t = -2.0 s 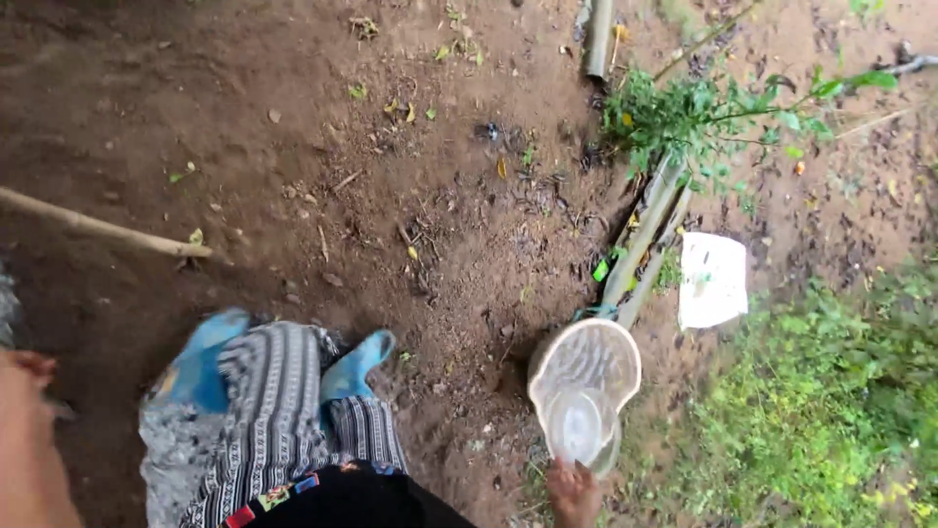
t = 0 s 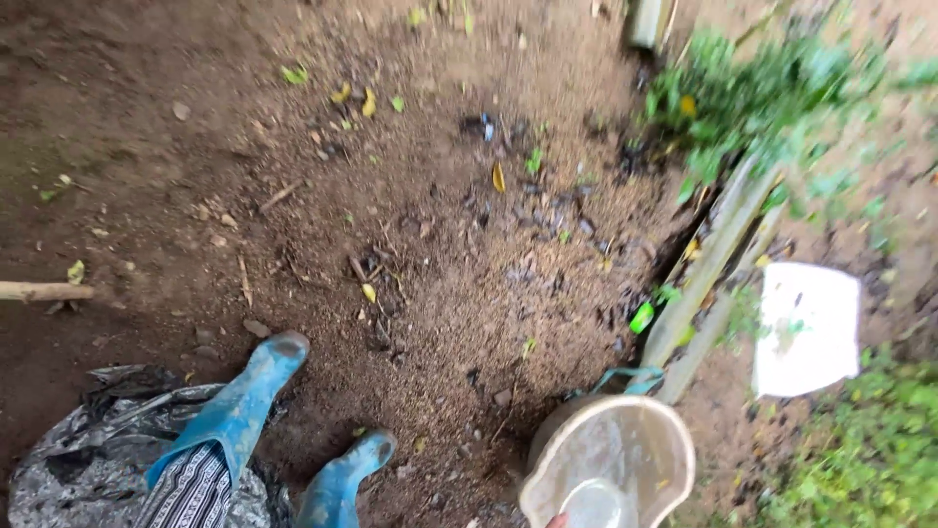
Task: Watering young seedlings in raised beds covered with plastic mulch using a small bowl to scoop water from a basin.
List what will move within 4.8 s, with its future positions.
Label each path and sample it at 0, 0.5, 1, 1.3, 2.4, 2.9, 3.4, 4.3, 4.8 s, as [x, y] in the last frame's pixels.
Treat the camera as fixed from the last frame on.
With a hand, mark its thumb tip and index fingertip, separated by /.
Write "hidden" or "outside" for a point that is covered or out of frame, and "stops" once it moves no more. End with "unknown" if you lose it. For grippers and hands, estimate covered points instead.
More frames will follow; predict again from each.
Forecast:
small clear plastic bowl: hidden hidden [418, 54] outside hidden hidden hidden hidden hidden

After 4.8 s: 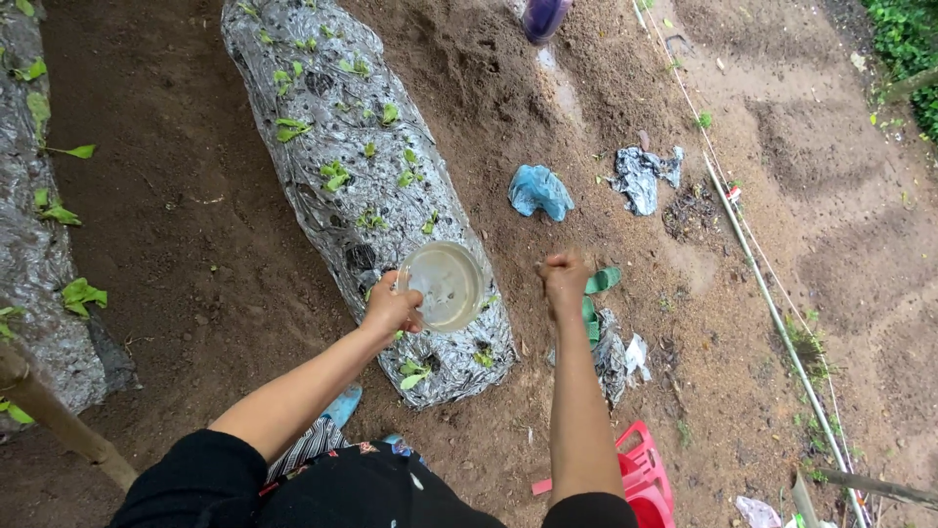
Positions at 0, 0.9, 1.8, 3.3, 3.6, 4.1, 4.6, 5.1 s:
small clear plastic bowl: [441, 286] [454, 291] [437, 283] [487, 280] [499, 293] [487, 286] [492, 286] [529, 266]
left hand: [419, 300]/[409, 279] [429, 304]/[419, 284] [413, 300]/[401, 277] [459, 285]/[452, 270] [493, 275]/[483, 246] [495, 292]/[486, 296] [491, 282]/[492, 281] [524, 263]/[520, 263]
right hand: [540, 270]/[542, 260] [620, 209]/[603, 232] [476, 278]/[481, 266] [508, 302]/[515, 292] [521, 316]/[531, 304] [508, 310]/[521, 298] [512, 315]/[526, 303] [546, 295]/[560, 282]

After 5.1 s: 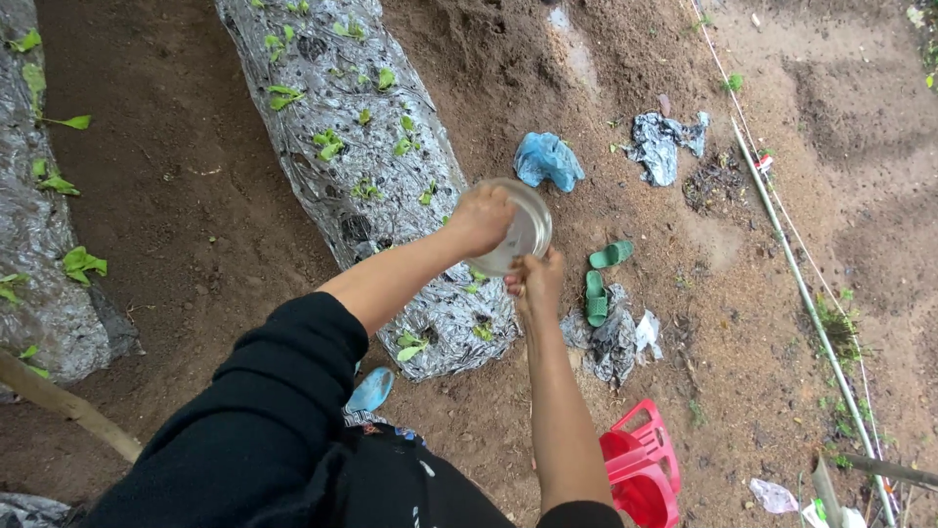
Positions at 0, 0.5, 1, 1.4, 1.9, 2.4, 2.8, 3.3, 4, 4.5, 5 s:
small clear plastic bowl: [506, 227] [499, 218] [492, 195] [517, 171] [475, 166] [443, 145] [477, 134] [530, 171] [564, 265] [588, 312] [618, 343]
left hand: [501, 224]/[497, 225] [516, 215]/[506, 201] [494, 127]/[490, 126] outside [436, 85]/[442, 84] [447, 170]/[441, 170] outside/[448, 9] outside/[382, 4] [552, 262]/[546, 265] [610, 307]/[600, 312] [616, 213]/[603, 226]
right hand: [523, 259]/[540, 246] [518, 248]/[538, 236] [510, 222]/[524, 216] [538, 203]/[542, 194] [494, 193]/[507, 187] [458, 174]/[477, 167] [493, 170]/[507, 156] [543, 209]/[555, 194] [569, 301]/[592, 294] [597, 347]/[614, 344] [625, 386]/[638, 377]

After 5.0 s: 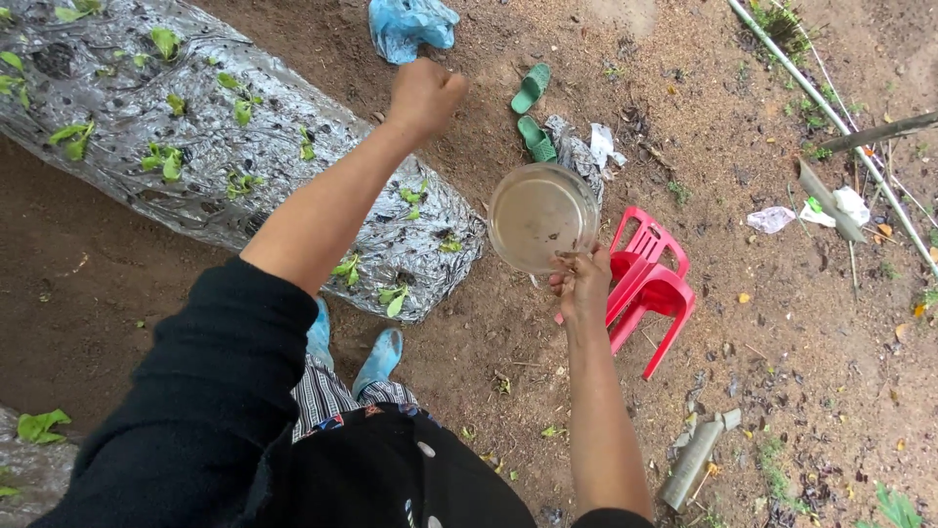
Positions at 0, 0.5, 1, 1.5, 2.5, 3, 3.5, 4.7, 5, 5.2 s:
small clear plastic bowl: [544, 219] [489, 194] [436, 206] [309, 177] [123, 159] [94, 125] outside outside outside outside
left hand: [457, 80]/[449, 108] [451, 198]/[448, 182] [409, 217]/[400, 191] [276, 203]/[267, 180] [102, 197]/[84, 180] [68, 162]/[57, 150] outside outside outside outside
right hand: [570, 258]/[580, 240] [518, 232]/[533, 211] [453, 221]/[453, 210] [534, 70]/[490, 115] [189, 154]/[170, 149] [67, 81]/[60, 84] outside outside outside outside

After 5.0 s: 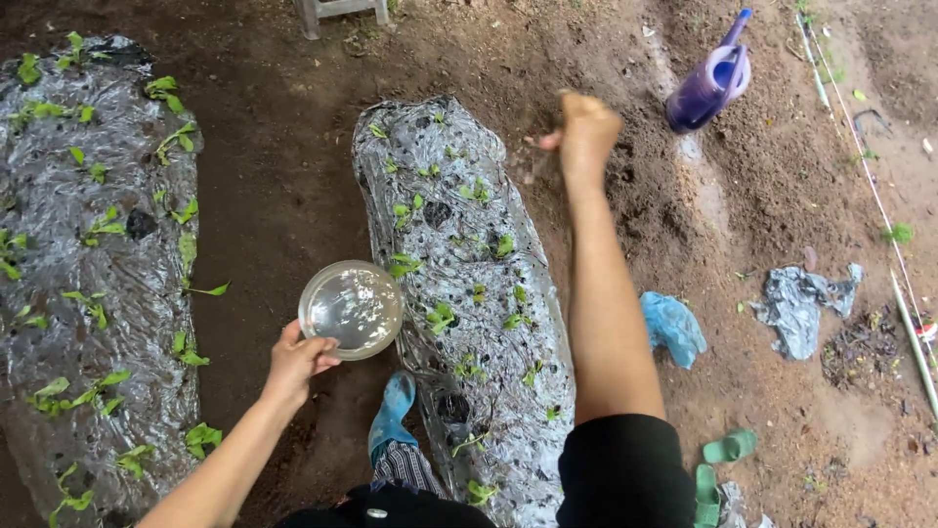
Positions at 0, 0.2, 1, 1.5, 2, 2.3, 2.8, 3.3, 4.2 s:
small clear plastic bowl: [350, 309] [339, 310] [419, 272] [363, 175] [270, 141] [286, 133] [358, 144] [304, 128] [352, 159]
left hand: [331, 342]/[320, 320] [317, 345]/[302, 323] [391, 287]/[387, 263] [331, 183]/[332, 166] [240, 149]/[236, 140] [254, 136]/[254, 128] [325, 146]/[327, 135] [273, 129]/[271, 123] [319, 159]/[322, 148]
right hand: [563, 96]/[558, 120] [603, 126]/[615, 135] [448, 287]/[441, 271] [444, 95]/[423, 105] outside [376, 57]/[374, 61] [361, 153]/[357, 147] outside [364, 167]/[372, 148]

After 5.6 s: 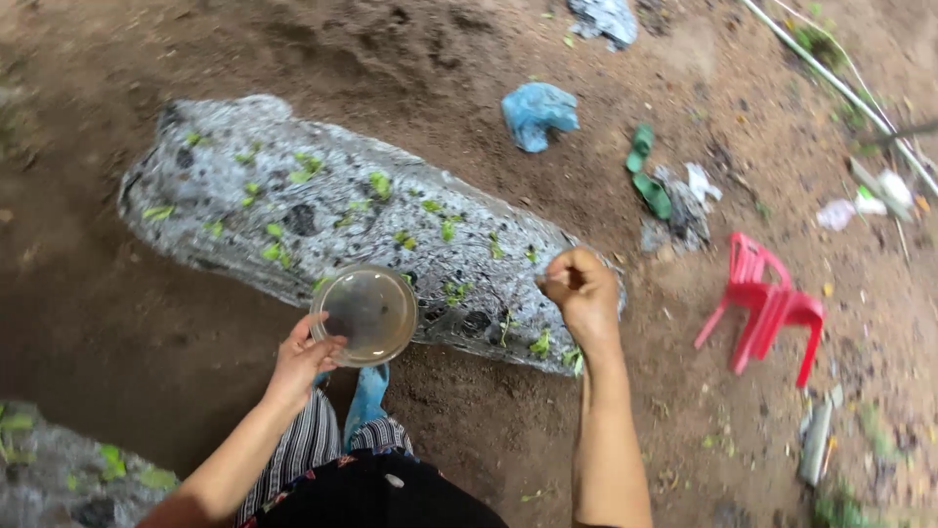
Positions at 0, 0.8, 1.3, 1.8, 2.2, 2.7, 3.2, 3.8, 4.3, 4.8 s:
small clear plastic bowl: [363, 315] [442, 308] [461, 303] [453, 290] [471, 299] [568, 314] [699, 340] [797, 494] outside outside
left hand: [333, 343]/[326, 315] [411, 315]/[407, 295] [426, 312]/[427, 289] [445, 313]/[441, 305] [463, 286]/[456, 284] [484, 284]/[492, 290] [589, 308]/[593, 311] [577, 237]/[590, 225] unknown
right hand: [535, 282]/[545, 271] [464, 314]/[448, 316] [489, 321]/[505, 310] [476, 309]/[491, 292] [491, 320]/[507, 310] [586, 333]/[603, 319] [714, 363]/[723, 359] outside/[805, 520] outside outside

